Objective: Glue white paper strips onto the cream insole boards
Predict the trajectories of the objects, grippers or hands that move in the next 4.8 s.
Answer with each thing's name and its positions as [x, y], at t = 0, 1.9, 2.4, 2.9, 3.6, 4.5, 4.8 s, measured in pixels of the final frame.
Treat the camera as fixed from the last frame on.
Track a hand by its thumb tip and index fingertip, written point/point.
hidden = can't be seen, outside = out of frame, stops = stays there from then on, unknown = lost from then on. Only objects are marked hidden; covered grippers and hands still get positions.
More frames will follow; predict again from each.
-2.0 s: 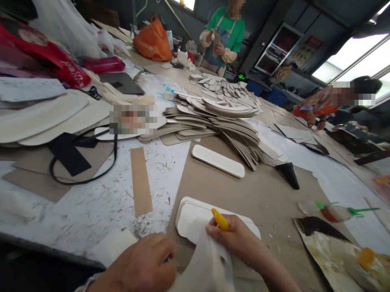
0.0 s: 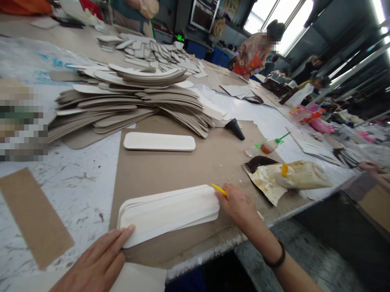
yellow-handled glue brush: [222, 192] [224, 199] [220, 181] [201, 198] [163, 231] [219, 217] [164, 259]
bundle of white paper strips: [116, 279] hidden [44, 247] [85, 221] outside [90, 256] [98, 248]
cream insole board: [169, 214] [156, 212] [158, 194] [163, 175] stops
white paper strip: [169, 215] [157, 211] [159, 194] [163, 175] stops
right hand: [220, 193]/[221, 196] [205, 196]/[213, 206] [203, 177]/[212, 190] unknown

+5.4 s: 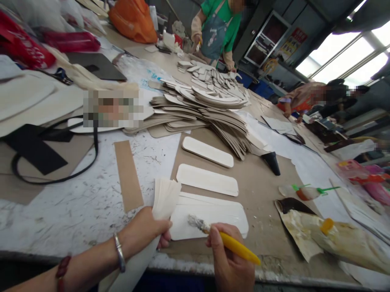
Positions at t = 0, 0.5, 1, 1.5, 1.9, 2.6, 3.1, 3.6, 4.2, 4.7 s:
yellow-handled glue brush: [224, 238] [216, 237] [236, 233] [284, 244] [263, 229] [210, 227] [224, 240] [222, 221] [198, 211] [216, 218]
bundle of white paper strips: [155, 227] [157, 226] [158, 218] [162, 220] [152, 218] [166, 226] [163, 236] [121, 269] [123, 254] [131, 245]
white paper strip: hidden hidden hidden hidden hidden hidden [205, 224] [218, 241] [214, 233] [209, 226]
left hand: [172, 225]/[170, 238] [173, 225]/[170, 238] [177, 221]/[170, 238] [180, 222]/[170, 238] [181, 221]/[166, 234] [195, 235]/[187, 234] [195, 240]/[188, 234] [156, 273]/[160, 290] [170, 240]/[174, 248] [172, 241]/[178, 240]
right hand: [211, 230]/[206, 233] [214, 225]/[208, 231] [231, 227]/[227, 230] [272, 233]/[269, 234] [251, 216]/[236, 223] [186, 218]/[187, 223] [213, 214]/[203, 212] [207, 227]/[221, 235] [192, 220]/[203, 224] [215, 222]/[216, 224]

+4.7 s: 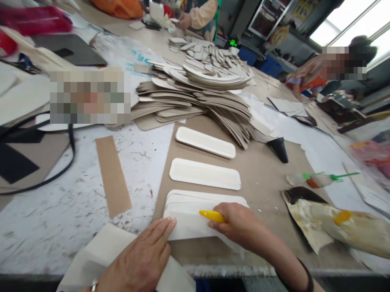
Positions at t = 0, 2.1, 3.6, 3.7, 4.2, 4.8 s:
yellow-handled glue brush: [215, 217] [290, 249] [265, 185] [280, 205] [217, 226] [223, 227]
bundle of white paper strips: [116, 255] [113, 249] [139, 191] [142, 208] [143, 224] [111, 271]
cream insole board: [206, 219] [214, 242] [207, 177] stops
white paper strip: [206, 227] [214, 241] [207, 177] stops
left hand: [163, 247]/[172, 244] [154, 234]/[149, 227] [168, 174]/[155, 187] [170, 200]/[161, 207] [167, 218]/[168, 221] [152, 257]/[160, 260]
right hand: [213, 222]/[216, 223] [269, 231]/[266, 236] [254, 180]/[258, 189] [268, 184]/[267, 197] [229, 216]/[211, 217] [226, 218]/[220, 216]

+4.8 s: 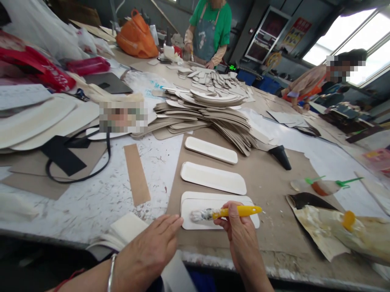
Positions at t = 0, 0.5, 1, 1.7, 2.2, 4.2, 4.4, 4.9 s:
yellow-handled glue brush: [225, 213] [229, 218] [222, 221] [250, 231] [192, 239] [214, 233] [260, 234] [238, 229]
bundle of white paper strips: [137, 243] [140, 234] [141, 230] [142, 229] [137, 226] [142, 235] stops
left hand: [168, 235]/[173, 242] [173, 236]/[177, 236] [172, 238]/[178, 234] [170, 240]/[180, 234] stops
right hand: [227, 203]/[223, 207] [224, 211]/[223, 214] [220, 213]/[216, 216] [246, 222]/[243, 219] [187, 233]/[181, 237] [218, 229]/[210, 232] [244, 225]/[240, 225] [228, 218]/[223, 221]

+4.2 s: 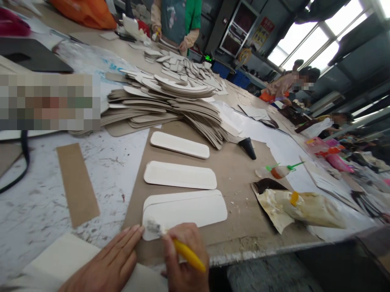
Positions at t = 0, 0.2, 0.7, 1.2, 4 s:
yellow-handled glue brush: [175, 245] [225, 235] [203, 234] [244, 220] hidden
bundle of white paper strips: [85, 264] [83, 267] [81, 268] [90, 266] outside
left hand: [125, 261]/[144, 247] [129, 261]/[143, 250] [127, 261]/[143, 248] [131, 260]/[143, 251] outside
right hand: [181, 239]/[172, 244] [210, 227]/[206, 227] [193, 223]/[188, 228] [244, 216]/[242, 216] unknown

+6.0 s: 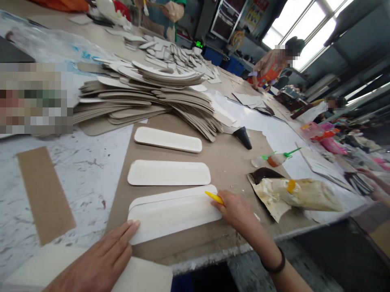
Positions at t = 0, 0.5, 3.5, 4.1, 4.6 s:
yellow-handled glue brush: [217, 199] [234, 199] [235, 180] [173, 211] [209, 204]
bundle of white paper strips: [91, 269] [94, 266] [127, 252] [106, 277] [109, 271]
white paper strip: [174, 217] [174, 172] stops
left hand: [120, 254]/[140, 239] [121, 254]/[141, 235] [105, 237]/[124, 226] [111, 247]/[131, 234] [104, 248]/[133, 235]
right hand: [215, 201]/[217, 202] [227, 198]/[225, 202] [224, 169]/[217, 177] [157, 206]/[163, 208] [197, 198]/[202, 202]

